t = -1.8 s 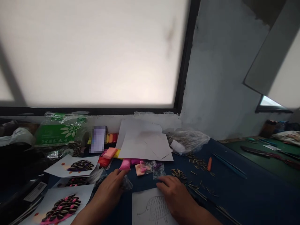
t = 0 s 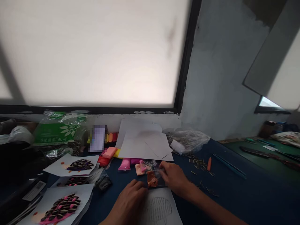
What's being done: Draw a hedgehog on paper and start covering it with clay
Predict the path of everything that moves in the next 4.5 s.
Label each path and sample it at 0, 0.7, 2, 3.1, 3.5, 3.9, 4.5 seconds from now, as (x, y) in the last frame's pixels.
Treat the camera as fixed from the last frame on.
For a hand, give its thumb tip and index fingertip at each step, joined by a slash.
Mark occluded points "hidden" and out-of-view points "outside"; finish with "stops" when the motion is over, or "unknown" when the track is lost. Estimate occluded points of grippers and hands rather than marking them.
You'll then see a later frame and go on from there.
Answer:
pink clay packet: (125, 165) (126, 162) (128, 170) (108, 179) (108, 180) stops
magenta clay packet: (136, 161) (136, 161) (133, 162) (130, 167) (133, 166) (126, 168) (126, 168)
bag of yellow-green clay: hidden hidden hidden hidden (134, 157) (133, 157) (132, 171)
left hand: (140, 199)/(148, 200) (128, 183)/(135, 167) (124, 181)/(131, 171) (126, 183)/(134, 170) (130, 181)/(136, 177) (134, 197)/(138, 196) (132, 175)/(137, 170)
right hand: (161, 170)/(158, 171) (147, 173)/(139, 173) (137, 170)/(135, 161) (138, 169)/(139, 168) (136, 167)/(136, 161) (134, 166)/(134, 159) (144, 172)/(142, 175)

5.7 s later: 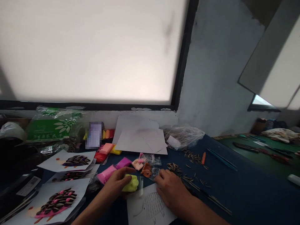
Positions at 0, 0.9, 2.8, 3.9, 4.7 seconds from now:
paper with hedgehog drawing: (150, 206) (150, 206) (150, 206) (154, 197) (151, 202)
bag of yellow-green clay: (132, 184) (122, 216) (122, 216) (125, 188) (141, 183)
bag of orange-brown clay: (147, 171) (138, 167) hidden (143, 165) (143, 165)
left hand: (133, 175)/(135, 171) (134, 198)/(143, 190) unknown
right hand: (159, 188)/(156, 188) (144, 167)/(142, 167) (154, 175)/(153, 171) (160, 181)/(156, 180) (149, 182)/(150, 191)

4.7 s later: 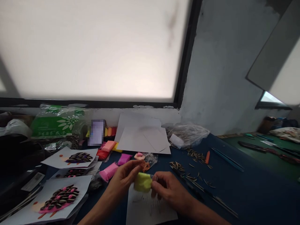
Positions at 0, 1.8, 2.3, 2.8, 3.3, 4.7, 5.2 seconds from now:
bag of yellow-green clay: (143, 182) (149, 170) (149, 170) (144, 165) (151, 164) stops
bag of peach clay: (139, 156) (133, 152) (154, 178) (153, 180) (157, 178) (142, 190) (141, 185)
left hand: (142, 166)/(143, 163) (146, 187)/(153, 181) (145, 189)/(149, 187) (141, 183)/(149, 174) (145, 170)/(145, 164) (149, 175)/(145, 176) (148, 172)/(144, 173)
right hand: (152, 181)/(153, 190) (135, 150)/(134, 149) (145, 163)/(145, 159) (150, 164)/(143, 165) (157, 162)/(155, 164) (150, 183)/(157, 191) (155, 174)/(152, 190)

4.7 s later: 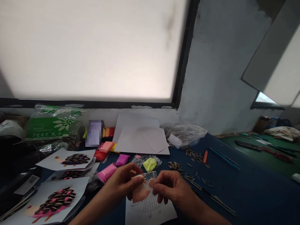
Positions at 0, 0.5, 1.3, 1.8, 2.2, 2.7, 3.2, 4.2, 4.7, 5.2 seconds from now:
bag of peach clay: (141, 190) (140, 185) (139, 190) (142, 192) (141, 191) (140, 195) (133, 203) (115, 218) hidden hidden
small piece of peach clay: (152, 182) (150, 179) (150, 184) (151, 181) (150, 181) (152, 187) (153, 190) (147, 197) (149, 199) (154, 193)
left hand: (147, 175)/(143, 176) (147, 172)/(143, 174) (149, 175)/(144, 181) (152, 180)/(145, 183) (151, 179)/(145, 181) (153, 181)/(145, 186) (147, 189)/(142, 189) (143, 183)/(136, 195) (121, 177)/(128, 179) (127, 183)/(136, 181)
right hand: (149, 183)/(156, 191) (154, 174)/(151, 190) (151, 185)/(155, 187) (150, 181)/(148, 187) (151, 183)/(147, 185) (148, 195)/(146, 191) (150, 192)/(151, 194) (146, 198)/(145, 201) (151, 199)/(148, 202) (156, 193)/(151, 194)

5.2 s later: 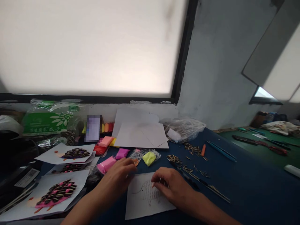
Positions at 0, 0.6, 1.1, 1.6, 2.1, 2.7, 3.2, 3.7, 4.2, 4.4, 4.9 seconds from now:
small piece of peach clay: (153, 184) (154, 184) (153, 192) (153, 195) (150, 199) (148, 196) (148, 196) (148, 199) stops
left hand: (127, 175)/(135, 174) (128, 185)/(137, 183) (132, 200)/(146, 184) (142, 217)/(153, 187) (146, 221)/(153, 183) (143, 221)/(152, 182) (136, 220)/(150, 181) stops
right hand: (155, 185)/(150, 186) (155, 184)/(153, 187) (155, 193)/(151, 195) (154, 197)/(151, 197) (152, 197)/(152, 201) (151, 199)/(150, 204) (152, 206)/(146, 201) (148, 214)/(141, 200) (149, 212)/(143, 201) (149, 216)/(143, 202) (147, 214)/(144, 209)

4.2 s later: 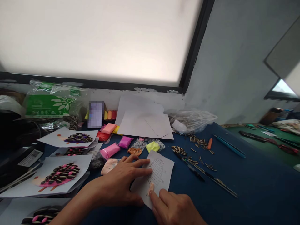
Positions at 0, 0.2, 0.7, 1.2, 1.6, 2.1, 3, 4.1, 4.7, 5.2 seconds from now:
paper with hedgehog drawing: (154, 179) (154, 179) (154, 179) (154, 179) (155, 177) (156, 182) (151, 192) (153, 188) stops
small piece of peach clay: (152, 187) (152, 187) (151, 188) (151, 188) (154, 188) (154, 189) (154, 189) (144, 194) stops
left hand: (140, 205)/(155, 170) (139, 206)/(154, 170) (140, 206)/(155, 170) (141, 203)/(154, 171) (141, 202)/(154, 169) (137, 185)/(154, 168) (136, 174)/(148, 167) (136, 214)/(155, 170) (140, 215)/(158, 172) (139, 215)/(156, 172)
right hand: (153, 200)/(147, 188) (154, 204)/(147, 189) (151, 201)/(147, 196) (156, 197)/(150, 187) (159, 195)/(155, 189) (172, 175)/(161, 168) (163, 192)/(159, 199) (151, 204)/(148, 200) (152, 205)/(153, 203) (153, 208)/(151, 196)

